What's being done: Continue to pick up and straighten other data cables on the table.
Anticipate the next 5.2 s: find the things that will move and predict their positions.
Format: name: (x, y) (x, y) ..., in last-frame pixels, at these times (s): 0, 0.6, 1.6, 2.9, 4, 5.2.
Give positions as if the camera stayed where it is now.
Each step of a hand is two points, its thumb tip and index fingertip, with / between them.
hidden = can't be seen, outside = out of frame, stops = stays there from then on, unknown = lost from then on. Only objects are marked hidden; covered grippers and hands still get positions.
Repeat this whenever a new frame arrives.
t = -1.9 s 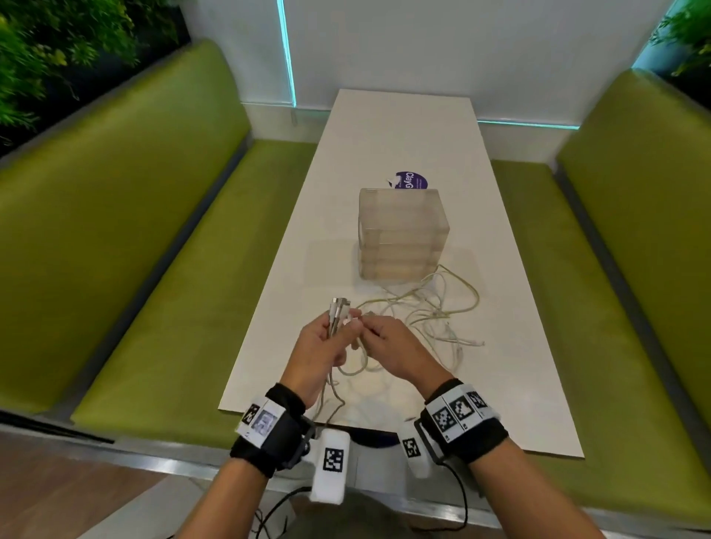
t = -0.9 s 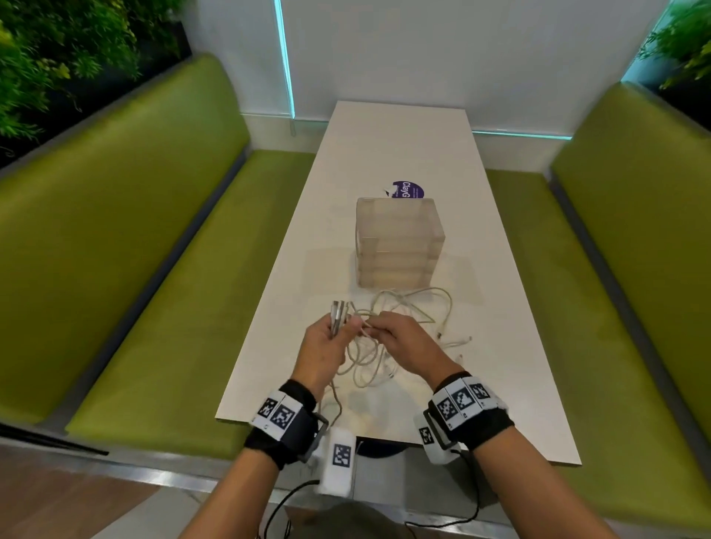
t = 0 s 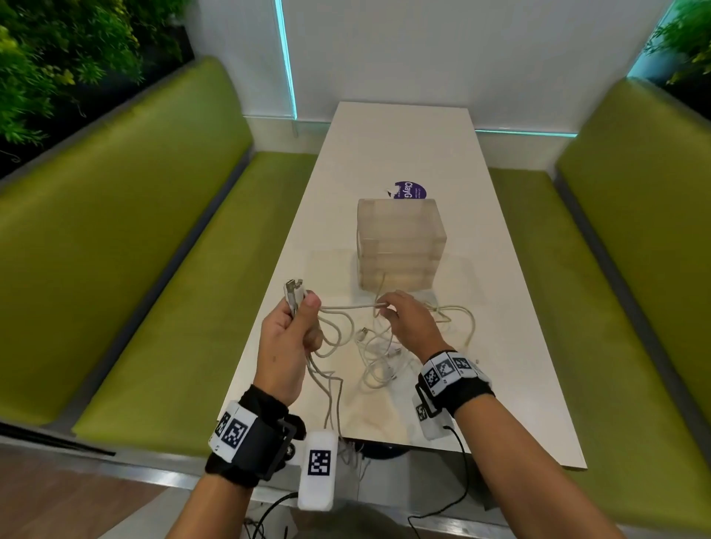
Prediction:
bundle of white data cables: (300, 328) (350, 332) (308, 334) (308, 356) (301, 359) (375, 322)
yellowish data cable: (450, 313) (450, 313) (450, 313) (450, 313) (450, 313) (350, 314)
white data cable: (344, 311) (369, 350) (336, 356) (341, 408) hidden hidden
left hand: (314, 296)/(309, 314) (362, 330)/(361, 337) (326, 327)/(317, 341) (325, 331)/(328, 343) (315, 331)/(319, 342) (388, 309)/(399, 302)
right hand: (382, 310)/(377, 311) (369, 319)/(360, 319) (383, 327)/(376, 293) (354, 393)/(341, 362) (417, 367)/(422, 359) (392, 308)/(396, 297)

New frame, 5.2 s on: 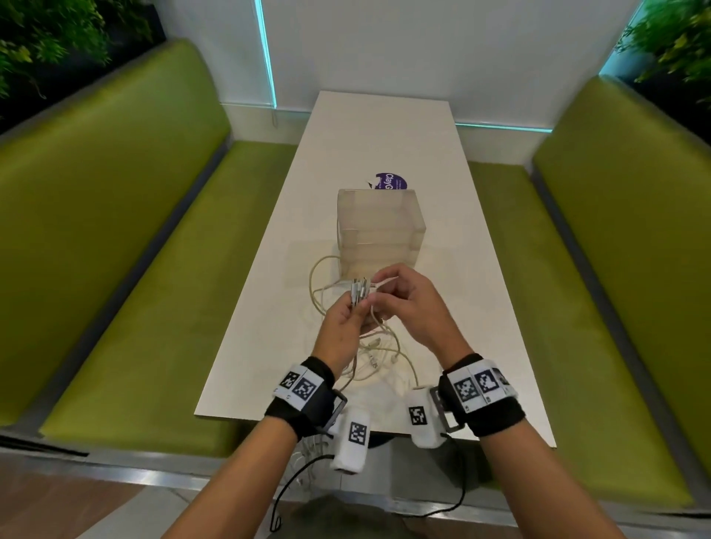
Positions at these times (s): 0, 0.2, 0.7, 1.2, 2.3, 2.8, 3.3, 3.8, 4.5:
bundle of white data cables: (354, 311) (352, 309) (328, 301) (290, 279) (273, 300) (281, 296) (275, 305) (312, 314) (280, 280)
yellowish data cable: (328, 302) (323, 296) (300, 281) (335, 312) (334, 309) (332, 311) (325, 314) (327, 319) (294, 296)
white data cable: hidden hidden hidden hidden hidden hidden (359, 334) (341, 312) (328, 273)
left hand: (367, 298)/(378, 292) (364, 300)/(373, 289) (335, 285)/(348, 285) (284, 250)/(296, 254) (287, 281)/(280, 291) (289, 275)/(295, 284) (284, 282)/(293, 291) (334, 297)/(335, 313) (302, 257)/(292, 281)
right hand: (371, 297)/(375, 285) (367, 290)/(372, 284) (341, 323)/(342, 303) (389, 300)/(393, 310) (411, 281)/(407, 288) (365, 356)/(351, 342) (352, 342)/(356, 324) (344, 297)/(361, 286) (347, 300)/(347, 304)

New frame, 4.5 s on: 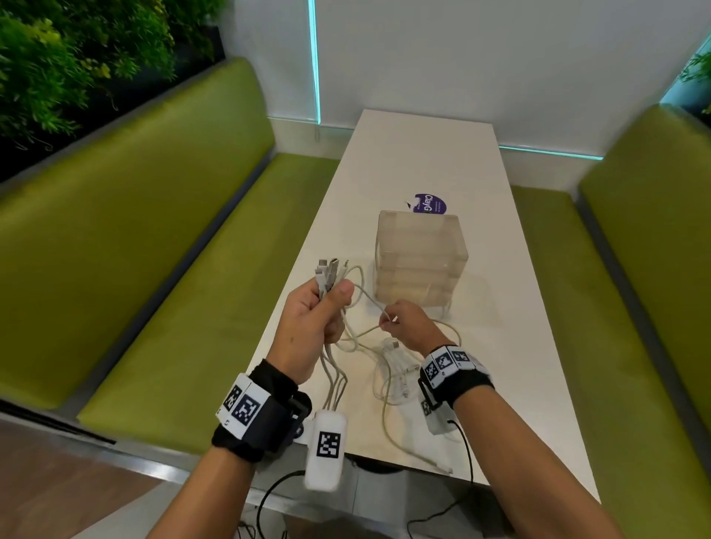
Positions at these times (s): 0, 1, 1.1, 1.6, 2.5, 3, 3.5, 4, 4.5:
bundle of white data cables: (327, 306) (336, 301) (317, 293) (280, 296) (361, 358) (333, 343) (325, 345) (339, 346) (375, 353)
yellowish data cable: (372, 353) (379, 354) (372, 348) (401, 379) stops
white data cable: (369, 298) (368, 315) (358, 302) (328, 300) (403, 338) (368, 431) (372, 435) hidden hidden
white data cable: hidden hidden hidden hidden hidden (447, 394) (447, 394) (457, 415) (400, 372)
left hand: (350, 284)/(338, 307) (352, 279)/(347, 294) (332, 267)/(329, 283) (289, 261)/(288, 279) (391, 367)/(389, 370) (348, 321)/(351, 334) (340, 320)/(343, 332) (353, 325)/(359, 336) (390, 339)/(399, 336)
right hand: (382, 324)/(382, 327) (399, 344)/(399, 347) (415, 345)/(411, 351) (435, 333)/(433, 336) (404, 363)/(397, 362) (373, 451)/(368, 450) (402, 465)/(389, 457) (472, 407)/(479, 405) (395, 350)/(421, 342)

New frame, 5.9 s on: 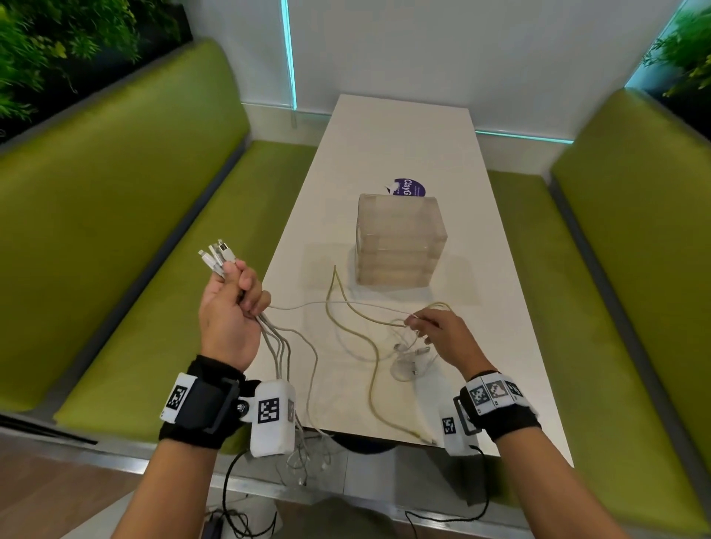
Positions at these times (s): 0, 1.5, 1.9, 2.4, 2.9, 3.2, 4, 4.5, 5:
bundle of white data cables: (247, 298) (315, 319) (314, 319) (327, 323) (358, 323) (352, 322) (303, 310) (309, 319) (317, 328)
yellowish data cable: (355, 331) (355, 331) (355, 331) (355, 331) (355, 331) (355, 331) (355, 331) (355, 331) (380, 339)
white data cable: (409, 361) (408, 357) (407, 346) (414, 331) (395, 341) (394, 345) (350, 415) (363, 421) (373, 421)
left hand: (230, 262)/(243, 270) (325, 290)/(332, 299) (322, 293)/(329, 303) (337, 295)/(344, 304) (369, 302)/(384, 303) (367, 302)/(377, 300) (306, 273)/(311, 282) (312, 280)/(320, 288) (323, 292)/(330, 298)
right hand: (412, 321)/(406, 325) (413, 365)/(422, 368) (430, 350)/(432, 350) (429, 319)/(423, 317) (385, 303)/(396, 298) (371, 306)/(381, 300) (362, 466)/(349, 470) (385, 419)/(368, 427) (412, 437)/(405, 435)

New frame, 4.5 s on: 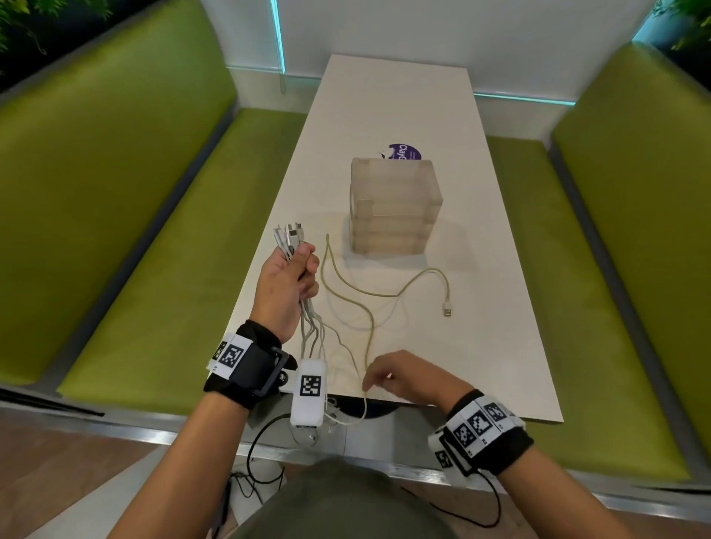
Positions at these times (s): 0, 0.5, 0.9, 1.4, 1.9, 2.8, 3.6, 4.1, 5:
bundle of white data cables: (301, 283) (310, 292) (320, 298) (331, 293) (260, 270) (316, 291) (332, 298) (299, 289) (286, 287)
yellowish data cable: (361, 300) (372, 300) (379, 298) (374, 292) (355, 308) (351, 299) (361, 295) (335, 299) (327, 279)
left hand: (303, 245)/(311, 251) (315, 256)/(323, 262) (324, 268)/(330, 271) (333, 265)/(346, 274) (238, 215)/(260, 232) (335, 255)/(319, 272) (356, 274)/(354, 291) (314, 260)/(311, 276) (302, 250)/(295, 259)
right hand: (381, 381)/(364, 389) (407, 397)/(401, 396) (368, 314)/(368, 318) (342, 279)/(356, 288) (376, 332)/(381, 345) (349, 312)/(352, 321) (365, 270)/(363, 281) (381, 302)/(373, 313) (372, 362)/(365, 373)

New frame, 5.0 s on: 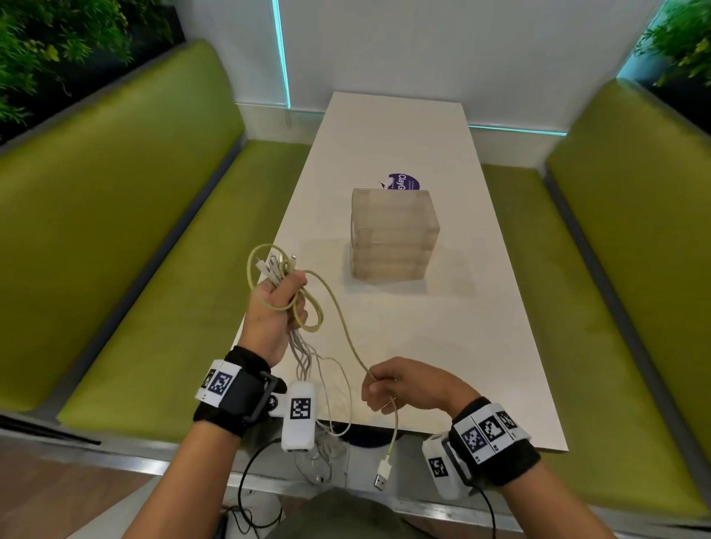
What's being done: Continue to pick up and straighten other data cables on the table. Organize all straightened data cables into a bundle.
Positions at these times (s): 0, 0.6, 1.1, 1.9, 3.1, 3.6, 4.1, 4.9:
bundle of white data cables: (289, 313) (339, 352) (344, 362) (333, 344) (366, 328) (340, 365) (350, 328) (348, 332)
yellowish data cable: (328, 306) (347, 372) (384, 367) hidden hidden hidden hidden hidden
left hand: (305, 277)/(297, 286) (358, 340)/(339, 350) (368, 363)/(353, 370) (348, 311)/(349, 326) (366, 322)/(366, 300) (364, 329)/(359, 350) (351, 313)/(371, 324) (342, 290)/(359, 289)
right hand: (372, 388)/(366, 399) (380, 377)/(369, 333) (366, 365)/(361, 338) (367, 387)/(350, 353) (369, 286)/(364, 297) (369, 344)/(360, 322) (382, 302)/(389, 317) (335, 341)/(342, 350)

